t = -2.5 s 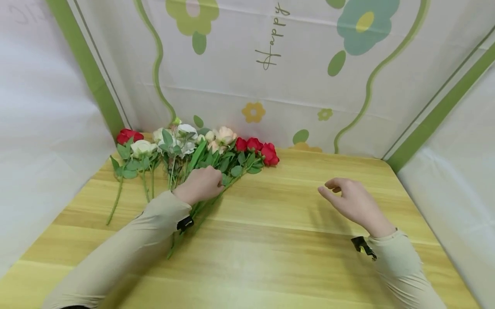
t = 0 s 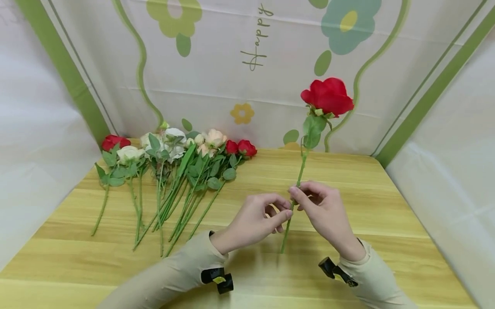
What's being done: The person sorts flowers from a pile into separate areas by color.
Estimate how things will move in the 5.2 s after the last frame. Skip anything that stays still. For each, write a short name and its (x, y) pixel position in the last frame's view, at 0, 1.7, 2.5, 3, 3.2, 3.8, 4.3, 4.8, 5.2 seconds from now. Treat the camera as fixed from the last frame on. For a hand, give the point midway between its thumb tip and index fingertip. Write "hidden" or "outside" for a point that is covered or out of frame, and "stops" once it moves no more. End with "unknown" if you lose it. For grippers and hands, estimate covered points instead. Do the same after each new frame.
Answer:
red rose: (307, 150) hidden (374, 186) stops
red rose: (227, 178) (227, 178) (227, 178) (216, 181) (216, 182) (221, 179) (238, 168) (243, 152) (255, 168)
left hand: (293, 215) (216, 197) (209, 206) (204, 205) (204, 205) (206, 203) (227, 199) (248, 198) (259, 216)

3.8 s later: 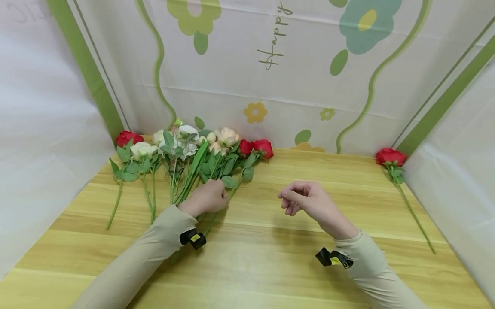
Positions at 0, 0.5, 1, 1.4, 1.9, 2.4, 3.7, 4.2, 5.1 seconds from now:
red rose: (244, 176) (262, 164) (273, 147) (286, 162) (287, 162) (283, 166) (407, 174) (408, 177) (410, 183)
left hand: (220, 201) (242, 198) (265, 197) (277, 215) (278, 217) (276, 220) (228, 200) (223, 202) (207, 188)
right hand: (281, 197) (277, 200) (274, 196) (275, 200) (274, 203) (274, 203) (419, 198) unknown

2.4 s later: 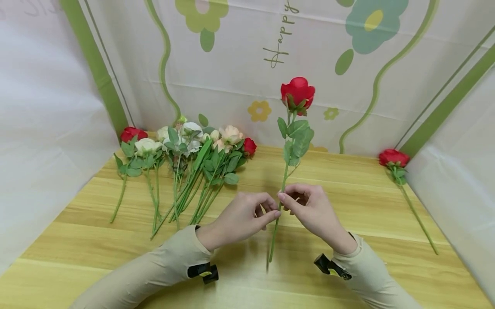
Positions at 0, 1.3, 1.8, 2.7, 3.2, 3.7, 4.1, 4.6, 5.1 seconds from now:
red rose: (288, 163) (410, 174) (412, 176) (415, 182) stops
small red rose: (225, 178) (225, 178) (225, 178) (225, 178) (225, 178) (225, 178) (228, 177) (235, 179) (261, 163)
left hand: (280, 217) (232, 196) (227, 198) (212, 184) (206, 189) (211, 202) (211, 203) (216, 198) (251, 194)
right hand: (278, 199) (423, 198) unknown

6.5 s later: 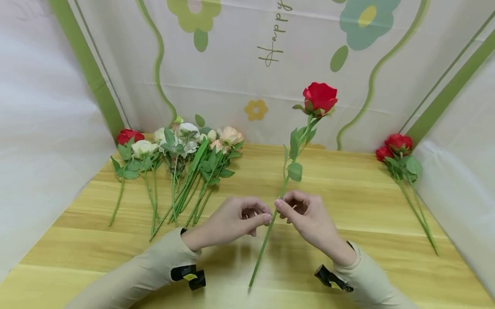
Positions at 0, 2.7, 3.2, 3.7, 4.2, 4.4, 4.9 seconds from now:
small red rose: (289, 174) (387, 191) stops
left hand: (271, 220) (217, 190) (202, 188) (200, 199) stops

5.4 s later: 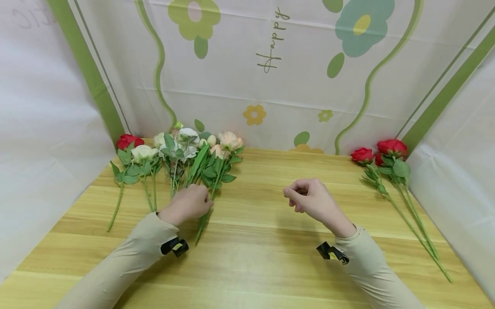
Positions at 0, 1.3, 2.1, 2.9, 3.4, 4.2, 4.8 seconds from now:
pale pink rose: (217, 173) (244, 159) (280, 174) (278, 170) (320, 154) (358, 171) (357, 184)
left hand: (205, 206) (238, 200) (259, 232) (259, 232) (251, 222) (247, 221) (246, 223)
right hand: (286, 196) (273, 201) (261, 216) (264, 216) (309, 195) (366, 193) (369, 195)

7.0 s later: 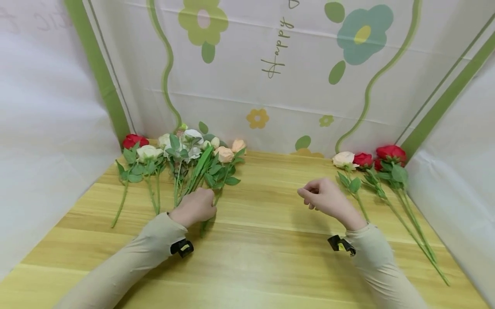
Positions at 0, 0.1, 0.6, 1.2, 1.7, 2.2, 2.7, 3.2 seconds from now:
peach rose: (226, 176) (226, 177) (226, 177) (235, 166) (254, 149) (268, 157) (274, 165) (281, 167)
left hand: (208, 209) (207, 210) (210, 208) (217, 200) (245, 199) (258, 215) (262, 224) (263, 238)
right hand: (301, 196) (299, 197) (296, 200) (288, 203) (276, 196) (268, 197) (266, 201) (263, 209)

